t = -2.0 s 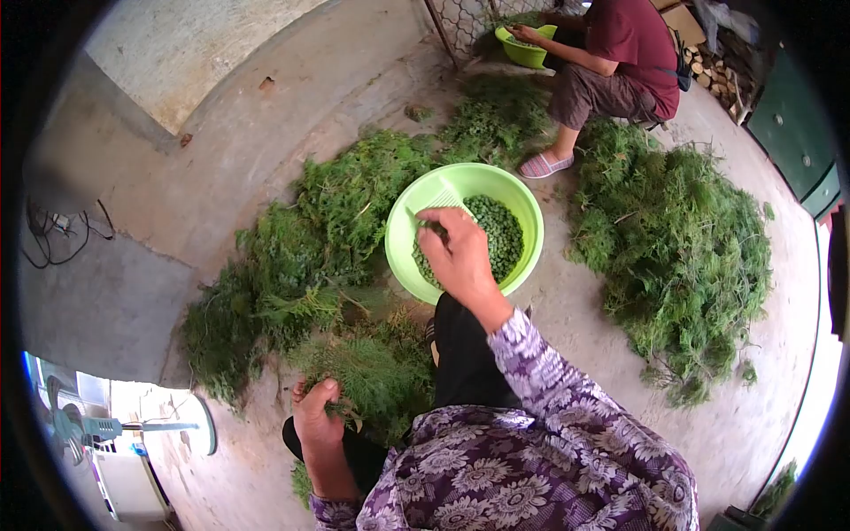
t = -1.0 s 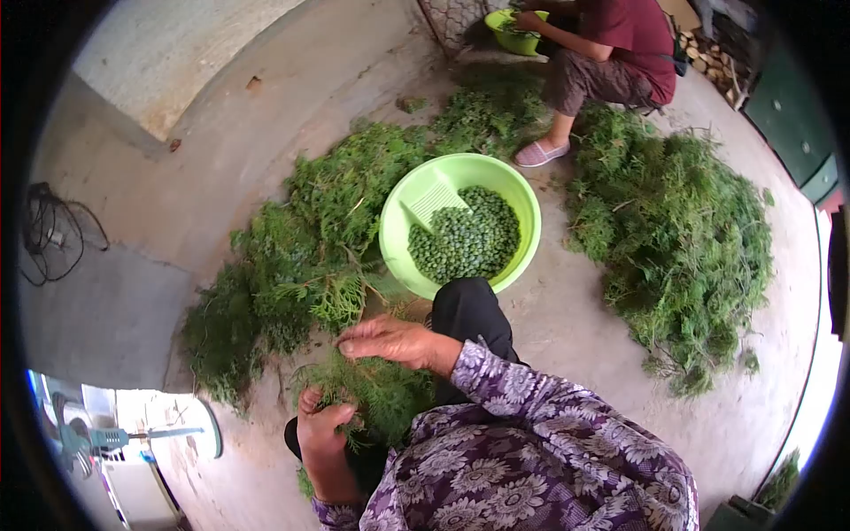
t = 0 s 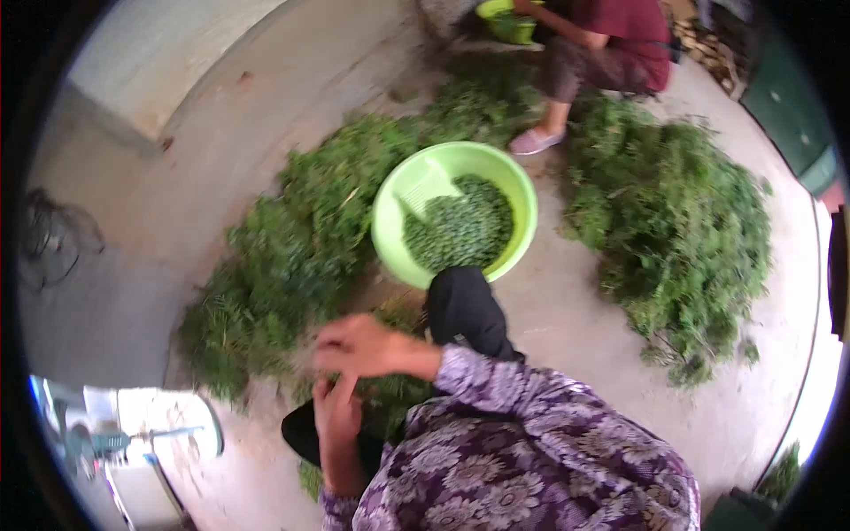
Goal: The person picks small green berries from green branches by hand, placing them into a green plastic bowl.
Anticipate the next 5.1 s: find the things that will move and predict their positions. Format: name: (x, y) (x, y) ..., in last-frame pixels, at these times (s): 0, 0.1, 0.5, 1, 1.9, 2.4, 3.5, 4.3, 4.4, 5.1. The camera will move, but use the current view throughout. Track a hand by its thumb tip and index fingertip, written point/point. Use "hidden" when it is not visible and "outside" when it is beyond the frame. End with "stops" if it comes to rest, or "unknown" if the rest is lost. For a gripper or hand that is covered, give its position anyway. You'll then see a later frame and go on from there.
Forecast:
green cypress branch: (332, 369) (315, 368) (319, 367) (313, 361) (293, 371) (307, 373) (317, 372) (295, 374) (301, 366) (315, 340)
left hand: (358, 379)/(353, 365) (337, 370)/(338, 358) (313, 357)/(313, 357) (314, 358)/(317, 351) (274, 364)/(283, 356) (284, 366)/(299, 349) (323, 374)/(327, 358) (280, 374)/(287, 363) (286, 371)/(294, 359) (357, 385)/(343, 367)
right hand: (324, 363)/(327, 352) (333, 328)/(335, 327) (373, 323)/(371, 325) (357, 359)/(348, 346) (335, 362)/(330, 357) (340, 380)/(340, 357) (349, 383)/(340, 358) (347, 365)/(339, 363) (349, 367)/(341, 363) (363, 392)/(343, 355)

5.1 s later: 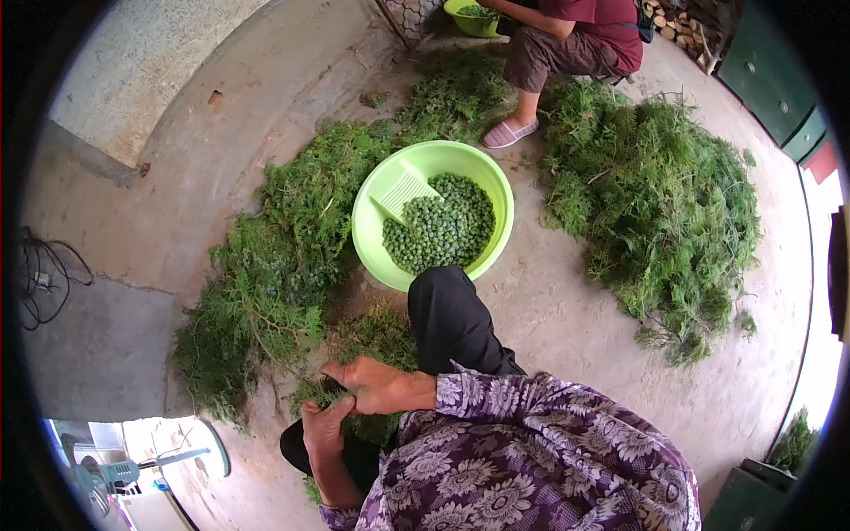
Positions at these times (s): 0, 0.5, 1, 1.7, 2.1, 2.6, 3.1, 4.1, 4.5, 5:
green cypress branch: (299, 356) (298, 360) (301, 359) (308, 367) (304, 358) (268, 386) (272, 392) (290, 380) (275, 381) (247, 408)
left hand: (344, 397)/(329, 380) (331, 385)/(321, 375) (324, 387)/(316, 378) (343, 402)/(331, 382) (327, 394)/(319, 379) (287, 406)/(281, 396) (267, 407)/(273, 402) (284, 405)/(280, 389) (245, 406)/(259, 412) (223, 416)/(237, 438)
right hand: (350, 404)/(327, 368) (340, 399)/(318, 363) (337, 395)/(318, 354) (347, 395)/(315, 361) (336, 398)/(304, 362) (303, 409)/(265, 378) (302, 358)/(286, 354) (310, 412)/(315, 397) (305, 440)/(323, 448) (320, 298)/(313, 307)

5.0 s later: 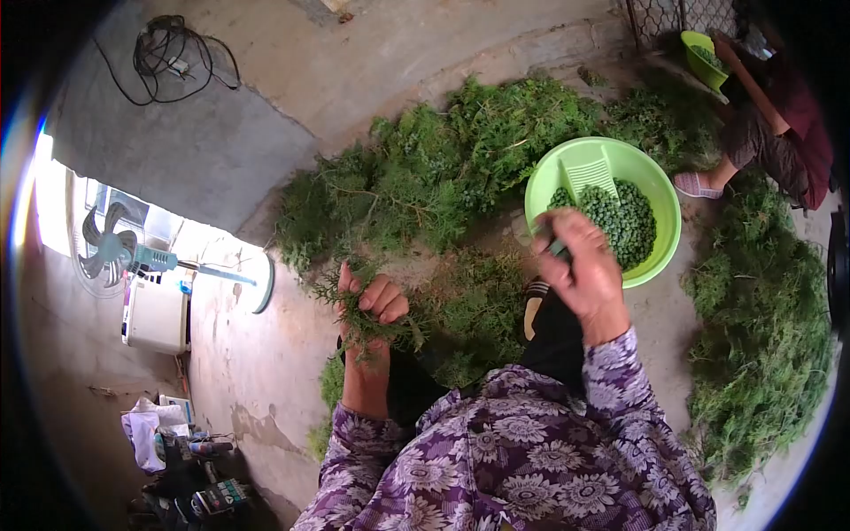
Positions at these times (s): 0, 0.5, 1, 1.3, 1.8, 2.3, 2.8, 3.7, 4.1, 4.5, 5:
green cypress branch: (372, 272) (308, 280) (337, 424) hidden hidden hidden hidden hidden hidden hidden hidden
green cypress branch: hidden hidden hidden hidden hidden (466, 224) (466, 224) (455, 196) (424, 224) (408, 235) (424, 224)
left hand: (345, 264)/(349, 295) (288, 289)/(297, 309) (312, 437)/(310, 436) (333, 409)/(320, 405) (380, 308)/(374, 290) (415, 281)/(413, 267) (396, 274)/(400, 261) (381, 239)/(373, 226) (377, 216)/(390, 224) (345, 220)/(357, 220) (369, 207)/(379, 212)
right hand: (562, 218)/(549, 222) (581, 222)/(592, 215) (561, 231)/(569, 225) (552, 235)/(560, 229) (492, 246)/(499, 238) (455, 251)/(465, 249) (431, 226)/(441, 229) (421, 196)/(436, 201) (381, 249)/(377, 241) (369, 236)/(370, 226) (394, 207)/(390, 196)

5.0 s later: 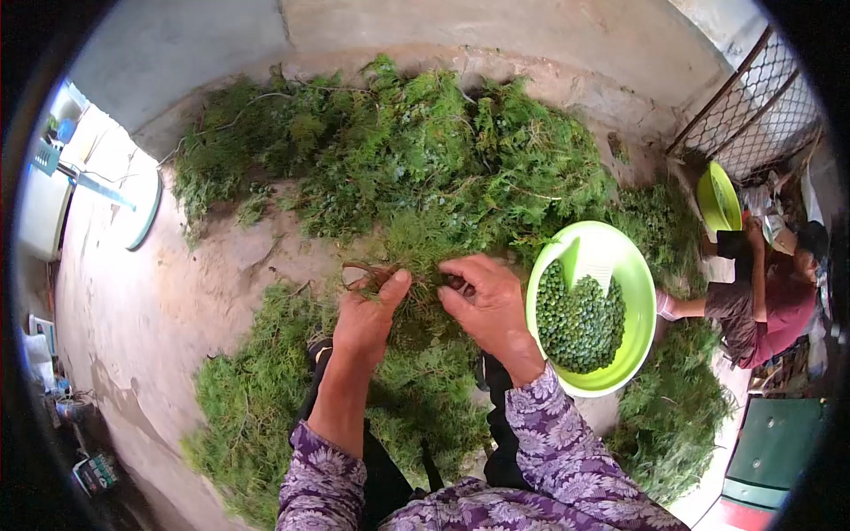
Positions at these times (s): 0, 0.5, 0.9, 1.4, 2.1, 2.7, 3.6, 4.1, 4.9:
green cypress branch: (414, 263) (417, 269) (405, 264) (412, 267) (363, 259) (373, 267) (404, 273) (418, 307) (360, 284)
left hand: (403, 271)/(396, 265) (422, 282)/(407, 278) (403, 263)/(405, 261) (427, 265)/(425, 257) (365, 254)/(375, 254) (368, 254)/(380, 251) (416, 308)/(402, 255) (416, 313)/(432, 292) (346, 267)/(363, 258)
right hand: (449, 290)/(449, 266) (459, 292)/(459, 274) (512, 268)/(504, 254) (471, 294)/(470, 276) (509, 255)/(499, 256) (444, 292)/(442, 277) (446, 304)/(445, 296) (433, 314)/(421, 298) (467, 269)/(462, 262)

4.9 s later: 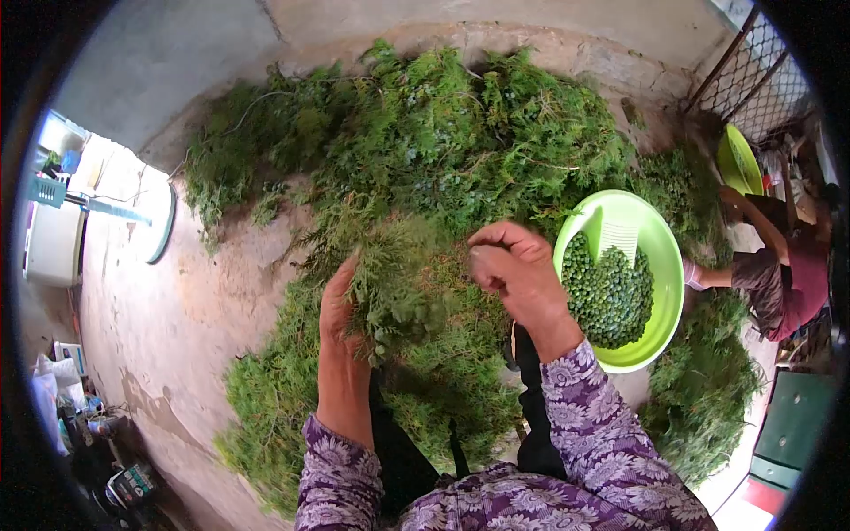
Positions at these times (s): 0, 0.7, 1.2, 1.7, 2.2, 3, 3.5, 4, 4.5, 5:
green cypress branch: (379, 272) (402, 267) (411, 274) (401, 284) (370, 286) (381, 276) (375, 267) (386, 269) stops
handful of small green berries: hidden hidden hidden hidden hidden (490, 250) (485, 251) (501, 259) (487, 273) (489, 254)
left hand: (355, 258)/(372, 246) (387, 259)/(410, 251) (392, 267)/(417, 247) (384, 275)/(415, 267) (356, 279)/(383, 285) (370, 261)/(389, 258) (386, 292)/(369, 258) (371, 257)/(388, 249) (380, 258)/(396, 246) (386, 261)/(391, 256)
right hand: (481, 249)/(475, 243) (472, 245)/(459, 238) (470, 254)/(462, 233) (458, 262)/(451, 246) (485, 248)/(475, 235) (496, 220)/(472, 234) (493, 226)/(467, 225) (496, 227)/(484, 230) (468, 244)/(461, 237) (505, 221)/(504, 219)

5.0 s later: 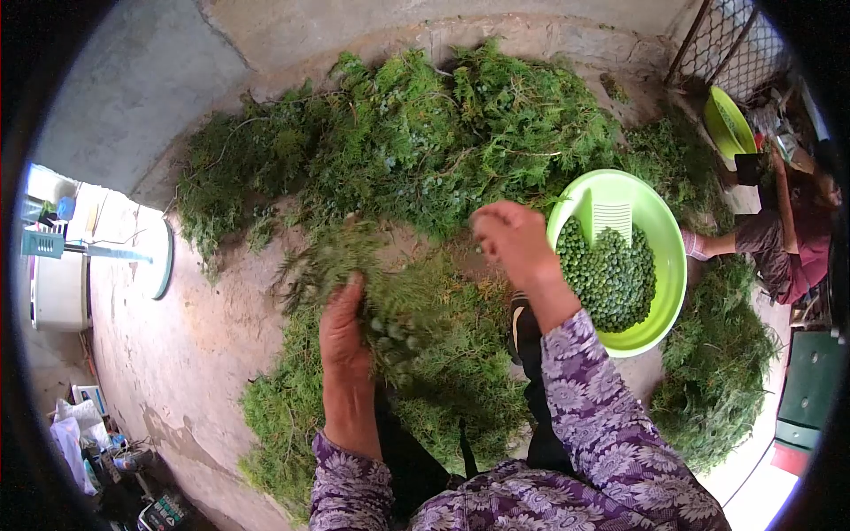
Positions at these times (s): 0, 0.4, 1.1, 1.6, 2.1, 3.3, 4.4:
green cypress branch: (365, 289) (364, 290) (379, 288) (384, 295) (370, 299) (372, 290) (328, 299)
handful of small green berries: (458, 260) (456, 244) (450, 259) (441, 266) (436, 267) hidden hidden
left hand: (359, 279)/(365, 273) (397, 283)/(374, 275) (435, 287)/(423, 263) (444, 282)/(429, 254) (420, 276)/(410, 257) (412, 286)/(408, 275) (316, 273)/(321, 269)
right hand: (475, 222)/(475, 219) (461, 219)/(449, 230) (467, 215)/(440, 240) (457, 229)/(423, 251) (460, 221)/(420, 245) (447, 270)/(437, 258) (488, 288)/(492, 289)

